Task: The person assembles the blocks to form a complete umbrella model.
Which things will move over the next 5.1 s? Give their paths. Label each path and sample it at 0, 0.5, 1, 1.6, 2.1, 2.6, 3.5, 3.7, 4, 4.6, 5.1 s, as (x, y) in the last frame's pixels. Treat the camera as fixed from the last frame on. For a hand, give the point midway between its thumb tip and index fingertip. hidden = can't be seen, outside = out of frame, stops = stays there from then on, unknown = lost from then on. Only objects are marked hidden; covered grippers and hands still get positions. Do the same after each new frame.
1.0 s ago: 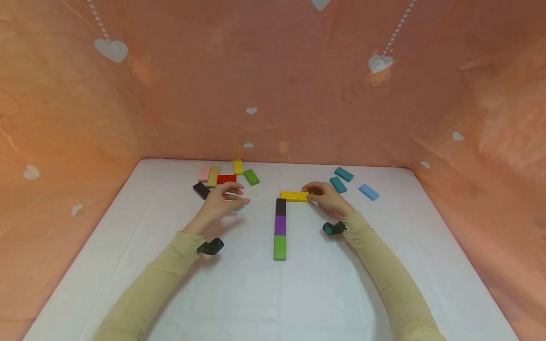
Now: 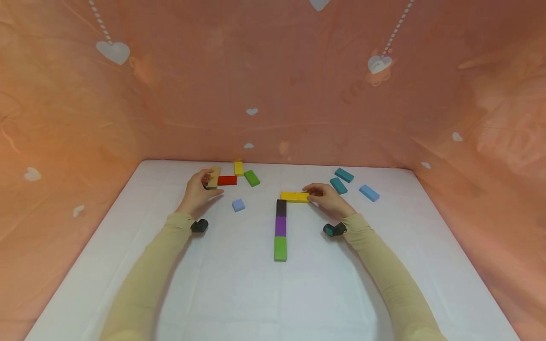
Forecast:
long natural wood block: (214, 177) (213, 177) (214, 181) (215, 183) (216, 183) (216, 175) (253, 192) (256, 195) (260, 193) stops
left hand: (214, 181) (210, 179) (204, 182) (209, 186) (210, 185) (213, 177) (247, 193) (249, 195) (254, 194) (255, 193) (248, 192)

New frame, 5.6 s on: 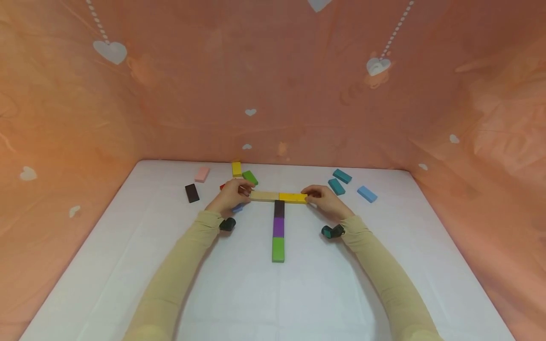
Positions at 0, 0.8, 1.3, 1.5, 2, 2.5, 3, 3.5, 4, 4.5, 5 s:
light blue rectangular block: (367, 194) (367, 194) (367, 194) (367, 194) (367, 194) (367, 194) (365, 194) (365, 193) (364, 194) (360, 187) (337, 181)
right hand: (301, 196) (301, 196) (303, 192) (315, 185) (359, 177) (372, 185) (365, 191) (363, 192) (362, 191) (358, 184) (335, 178)

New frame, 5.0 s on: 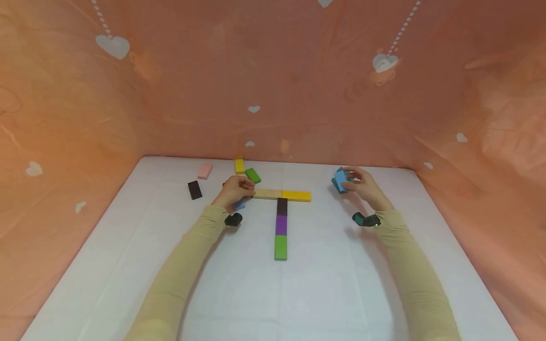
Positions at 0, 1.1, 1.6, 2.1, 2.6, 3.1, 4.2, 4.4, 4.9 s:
light blue rectangular block: (341, 180) (315, 191) stops
right hand: (339, 177) (312, 187) (314, 190) (315, 192) (315, 191) (314, 191) (327, 180) (335, 178) (337, 184)

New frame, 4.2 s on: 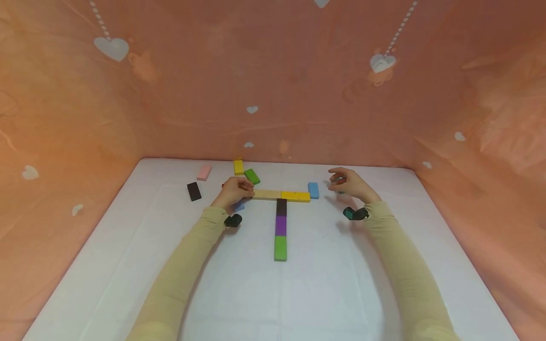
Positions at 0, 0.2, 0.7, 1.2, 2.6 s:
teal block: hidden (338, 185) (339, 184) (338, 185) (318, 170)
right hand: (326, 180) (334, 178) (336, 184) (338, 184) (310, 170)

